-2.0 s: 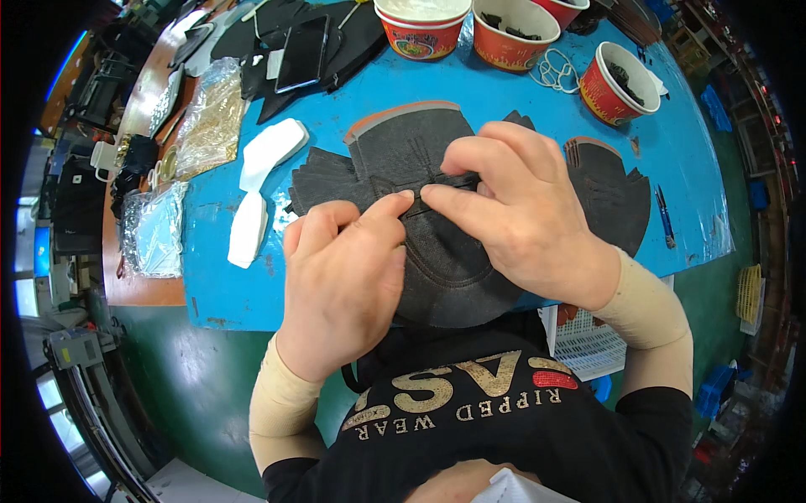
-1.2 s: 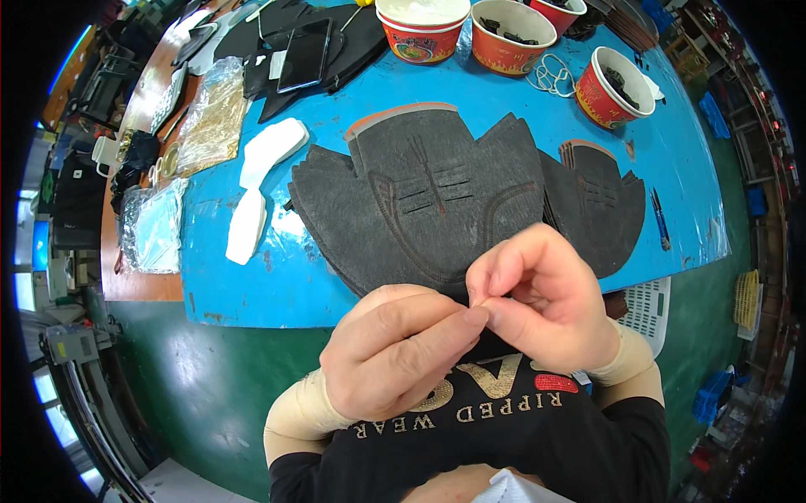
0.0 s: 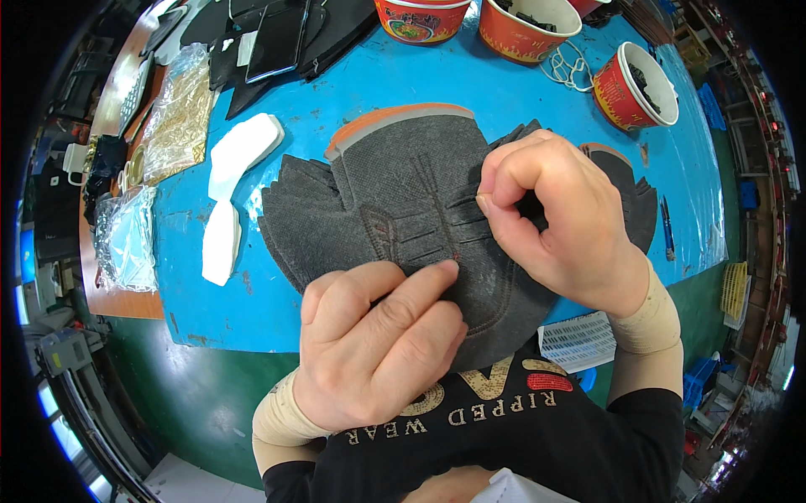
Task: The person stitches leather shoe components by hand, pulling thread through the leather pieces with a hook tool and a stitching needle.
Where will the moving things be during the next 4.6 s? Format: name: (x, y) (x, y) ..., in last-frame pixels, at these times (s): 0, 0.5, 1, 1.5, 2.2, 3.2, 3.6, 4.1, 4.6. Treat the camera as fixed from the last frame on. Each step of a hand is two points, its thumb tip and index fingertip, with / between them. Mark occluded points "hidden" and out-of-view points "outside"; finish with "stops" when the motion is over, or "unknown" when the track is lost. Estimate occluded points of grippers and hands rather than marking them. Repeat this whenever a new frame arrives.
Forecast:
thin black strip: hidden hidden hidden (484, 336) (474, 384) (413, 214) (414, 217) (427, 211) (421, 213)
left hand: (431, 324)/(447, 308) (432, 279)/(450, 263) (430, 271)/(447, 252) (444, 340)/(461, 326) (457, 391)/(463, 379) (396, 327)/(390, 314) (388, 303)/(391, 293) (404, 284)/(416, 265) (400, 282)/(413, 257)
right hand: (493, 199)/(509, 195) (502, 199)/(505, 197) (514, 221)/(487, 195) (523, 317)/(549, 309) (470, 382)/(488, 370) (447, 207)/(462, 200) (444, 203)/(451, 190) (483, 185)/(494, 179) (465, 263)/(442, 232)

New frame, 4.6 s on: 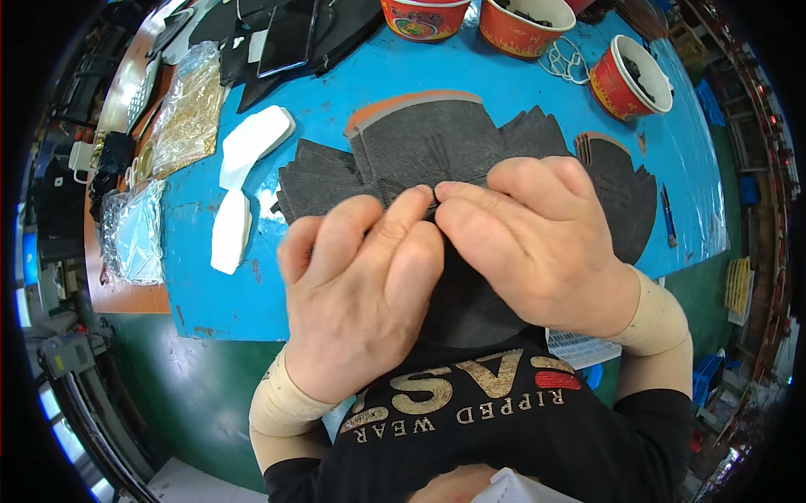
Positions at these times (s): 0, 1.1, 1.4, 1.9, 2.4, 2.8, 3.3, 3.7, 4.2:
dark leather shoe upper: (443, 224) (443, 224) (443, 224) (450, 204) (594, 180) (583, 180) (618, 201) stops
thin black strip: (447, 223) (447, 223) (447, 223) (421, 196) (591, 177) (582, 176) hidden hidden hidden
thin black strip: (470, 181) (470, 181) (470, 181) (480, 172) (625, 172) (611, 169) hidden hidden hidden
thin black strip: (432, 190) (416, 186) (420, 179) (417, 170) (599, 164) (588, 165) hidden hidden hidden
thin black strip: hidden hidden hidden hidden (376, 351) (428, 370) (510, 373) (467, 370) (476, 377)
left hand: (412, 259)/(425, 231) (397, 225)/(405, 212) (343, 280)/(349, 273) (366, 315)/(370, 309) (377, 354)/(372, 342) (411, 371)/(412, 367) (488, 382)/(510, 376) (458, 366)/(460, 349) (464, 378)/(469, 368)
right hand: (475, 238)/(452, 206) (453, 213)/(448, 202) (565, 173)/(575, 143) (558, 216)/(575, 199) (650, 192)/(652, 185) (638, 189)/(645, 186) (506, 376)/(522, 370) (475, 369)/(500, 378) (492, 374)/(521, 337)

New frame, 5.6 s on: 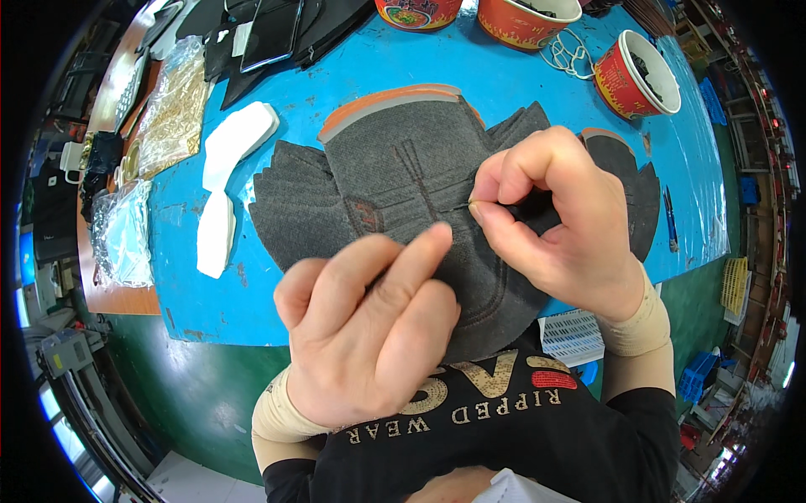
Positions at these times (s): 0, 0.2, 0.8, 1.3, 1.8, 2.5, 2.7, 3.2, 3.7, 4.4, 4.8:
thin black strip: (462, 206) (463, 205) (466, 207) (461, 216) (466, 209) (456, 215) (455, 209) (460, 231) stops
thin black strip: hidden hidden hidden hidden hidden hidden hidden (474, 389) (479, 176) (444, 189) (453, 188)
left hand: (424, 310)/(429, 300) (425, 291)/(441, 276) (424, 280)/(439, 265) (432, 262)/(443, 250) (437, 250)/(442, 240) (431, 245)/(443, 231) (424, 250)/(440, 237) (457, 350)/(470, 342) (421, 312)/(425, 307) (403, 286)/(416, 282) (422, 260)/(436, 246)
right hand: (486, 202)/(515, 189) (490, 197)/(512, 183) (513, 236)/(486, 202) (497, 223)/(479, 196) (530, 200)/(506, 171) (506, 199)/(474, 185) (500, 203)/(469, 181) (482, 364)/(502, 327) (497, 179)/(532, 151) (474, 175)/(485, 159) (470, 176)/(486, 163)

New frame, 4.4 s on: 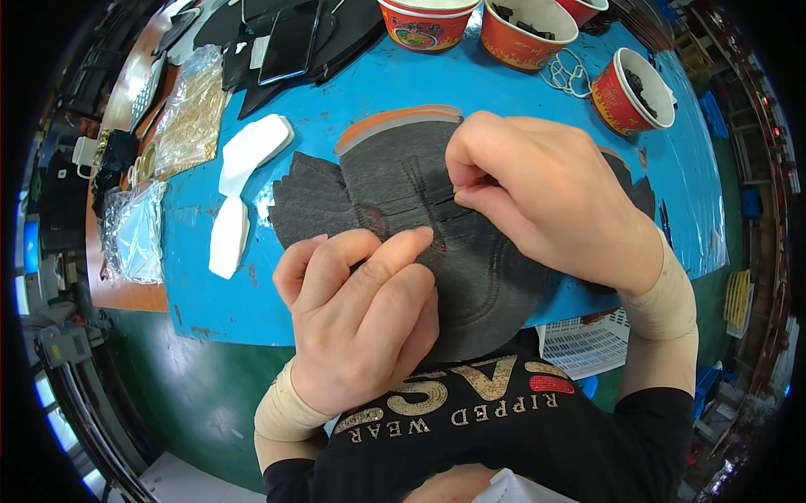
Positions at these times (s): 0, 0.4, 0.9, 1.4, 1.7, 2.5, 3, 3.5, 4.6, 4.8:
thin black strip: (445, 200) (447, 198) (443, 197) (449, 189) (424, 187) stops
thin black strip: hidden hidden hidden hidden (466, 356) (422, 207) (408, 211) (417, 209) (384, 202) (384, 202)
left hand: (405, 288)/(418, 283) (424, 265)/(437, 251) (421, 262)/(431, 249) (420, 250)/(429, 236) (442, 347)/(453, 343) (391, 298)/(390, 260) (390, 295)/(389, 263) (391, 287)/(399, 267) (360, 274)/(372, 249) (350, 299)/(359, 273)
right hand: (472, 188)/(481, 174) (469, 189)/(483, 177) (495, 219)/(485, 202) (523, 193)/(517, 170) (474, 345)/(502, 345) (461, 200)/(457, 199) (454, 208)/(442, 206) (497, 189)/(471, 174) (633, 84)/(630, 71) (621, 78)/(619, 76)

